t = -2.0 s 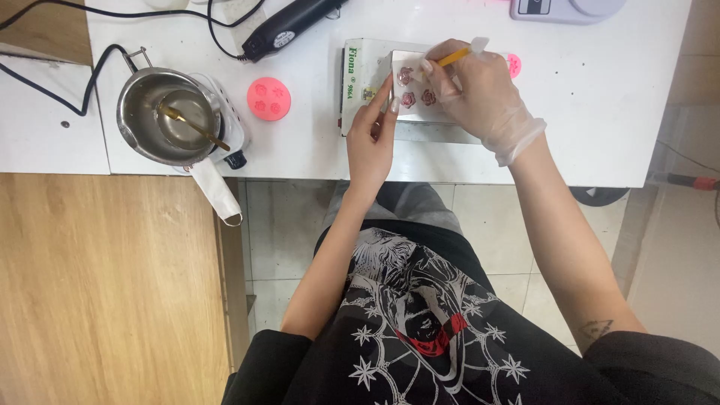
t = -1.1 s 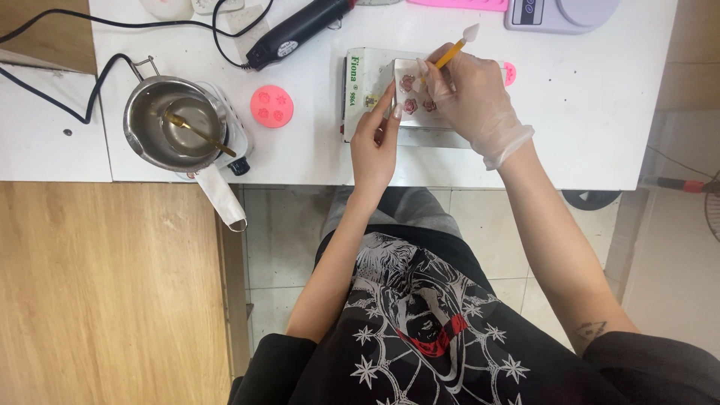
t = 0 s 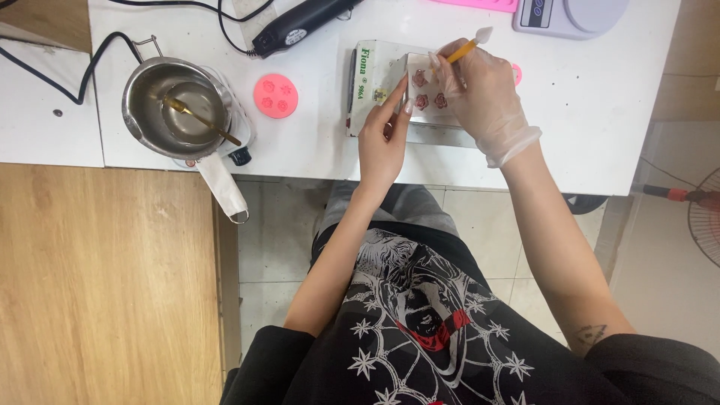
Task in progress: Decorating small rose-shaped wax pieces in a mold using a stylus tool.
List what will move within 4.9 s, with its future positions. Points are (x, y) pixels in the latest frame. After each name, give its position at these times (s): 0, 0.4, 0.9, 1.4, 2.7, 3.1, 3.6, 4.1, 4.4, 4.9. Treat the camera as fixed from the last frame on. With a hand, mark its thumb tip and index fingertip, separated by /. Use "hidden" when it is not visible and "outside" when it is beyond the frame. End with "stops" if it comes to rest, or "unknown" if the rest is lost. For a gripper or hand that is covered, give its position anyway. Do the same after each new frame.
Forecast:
yellow stylus with white tips: (459, 53) (425, 24) (432, 19) (431, 21) (437, 22) (438, 23) (438, 24) (461, 22) (455, 23) (445, 21)
right hand: (436, 60)/(443, 60) (407, 38)/(431, 44) (412, 32)/(433, 38) (414, 37)/(428, 37) (421, 39)/(436, 40) (421, 37)/(434, 37) (418, 39)/(432, 40) (444, 32)/(455, 44) (431, 39)/(442, 41) (424, 39)/(434, 32)

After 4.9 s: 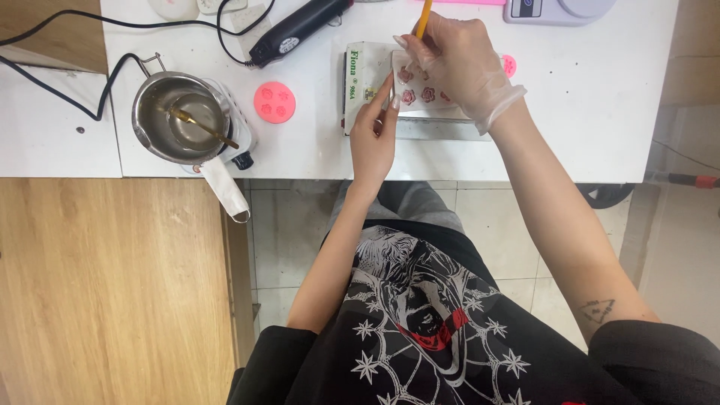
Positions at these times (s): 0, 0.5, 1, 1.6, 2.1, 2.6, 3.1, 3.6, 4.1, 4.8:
yellow stylus with white tips: (423, 21) (421, 17) (426, 17) (458, 22) (461, 22) (465, 22) (463, 24) (460, 22) (459, 18) (462, 16)
right hand: (404, 40)/(414, 33) (401, 39)/(417, 37) (405, 40)/(423, 41) (434, 35)/(434, 47) (439, 33)/(437, 43) (441, 33)/(437, 46) (442, 37)/(436, 43) (439, 35)/(438, 40) (439, 31)/(434, 38) (440, 28)/(436, 37)

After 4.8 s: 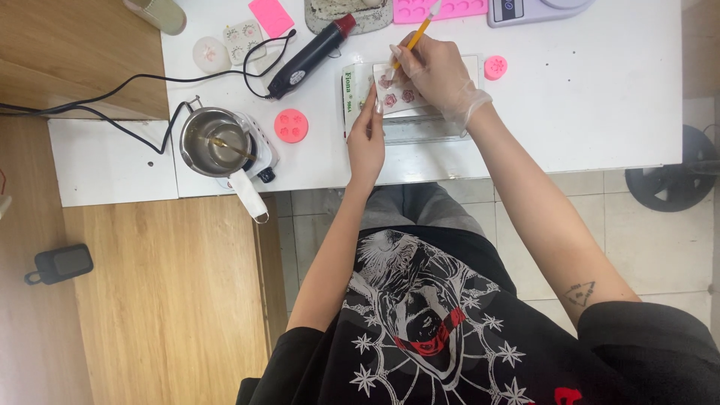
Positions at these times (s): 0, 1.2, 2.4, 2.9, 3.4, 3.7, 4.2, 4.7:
yellow stylus with white tips: (415, 38) (411, 44) (413, 42) (411, 43) (410, 46) (406, 53) (435, 44) (439, 51)
left hand: (379, 110)/(373, 83) (379, 109)/(374, 84) (378, 108)/(373, 83) (378, 111)/(373, 85) (377, 109)/(372, 84) (378, 110)/(373, 84) (377, 121)/(365, 100) (375, 148)/(363, 130)
right hand: (397, 50)/(401, 59) (394, 52)/(400, 61) (397, 50)/(402, 59) (395, 52)/(401, 58) (394, 55)/(400, 60) (391, 64)/(391, 59) (412, 50)/(410, 61) (417, 53)/(410, 60)

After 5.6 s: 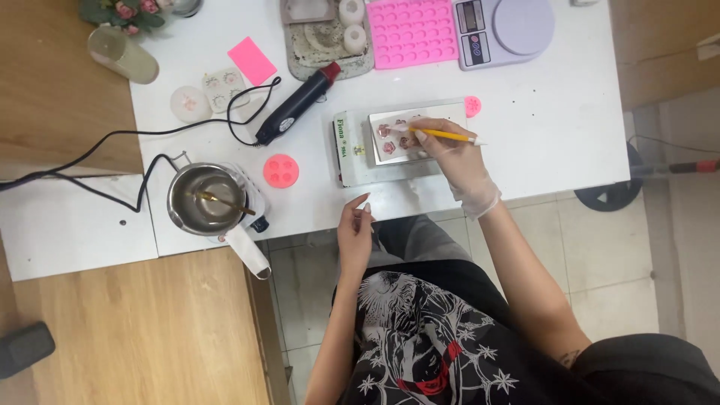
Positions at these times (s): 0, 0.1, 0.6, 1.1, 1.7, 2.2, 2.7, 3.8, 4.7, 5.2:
yellow stylus with white tips: (439, 134) (446, 135) (451, 121) (441, 118) (483, 95) (478, 150) (457, 145) (455, 153) stops
white mold with six pink wax roses: (401, 135) (401, 135) (401, 135) (401, 135) (401, 135) (401, 135) (390, 150) (390, 156) stops
left hand: (368, 209)/(368, 196) (363, 211)/(361, 198) (354, 206)/(352, 192) (382, 201)/(375, 190) (373, 195)/(359, 183) (387, 180)/(344, 159) (402, 179)/(347, 151) (398, 183)/(369, 138) stops
right hand: (419, 136)/(412, 126) (425, 128)/(416, 123) (445, 107)/(431, 117) (450, 105)/(425, 117) (472, 87)/(453, 93) (463, 147)/(455, 147) (440, 151)/(435, 152) (435, 160)/(429, 158) stops

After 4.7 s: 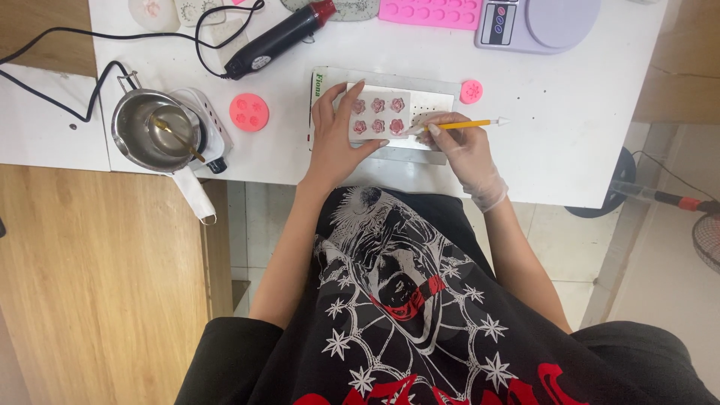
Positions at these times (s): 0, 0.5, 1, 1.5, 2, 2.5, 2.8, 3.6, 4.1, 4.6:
yellow stylus with white tips: (457, 125) (456, 124) (457, 124) (457, 122) (456, 122) (454, 132) (451, 137) (439, 149) stops
right hand: (431, 128)/(425, 123) (431, 126)/(424, 122) (435, 124)/(429, 122) (433, 124)/(427, 122) (435, 122)/(427, 121) (433, 132)/(430, 129) (427, 137)/(426, 134) (415, 145)/(417, 140) stops

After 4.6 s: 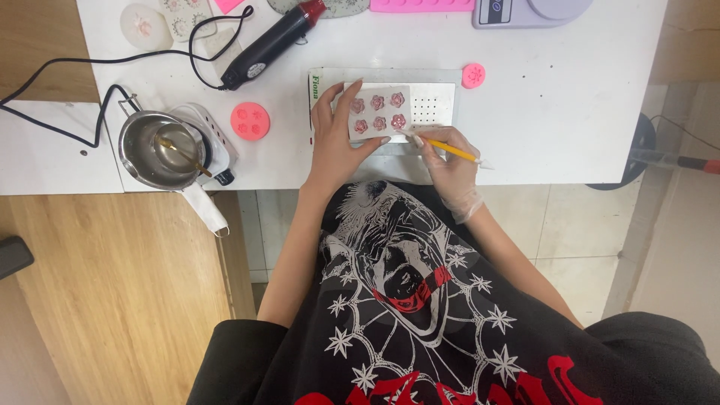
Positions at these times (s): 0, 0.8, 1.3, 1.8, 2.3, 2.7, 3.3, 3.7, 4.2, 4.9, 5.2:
yellow stylus with white tips: (446, 146) (446, 148) (443, 153) (454, 130) (457, 121) (456, 122) (453, 128) stops
right hand: (420, 141)/(422, 136) (420, 140)/(423, 138) (418, 141)/(422, 138) (425, 126)/(425, 121) (428, 125)/(422, 116) (424, 127)/(419, 118) (423, 132)/(422, 125) (422, 132)/(421, 125) (420, 131)/(421, 123) stops

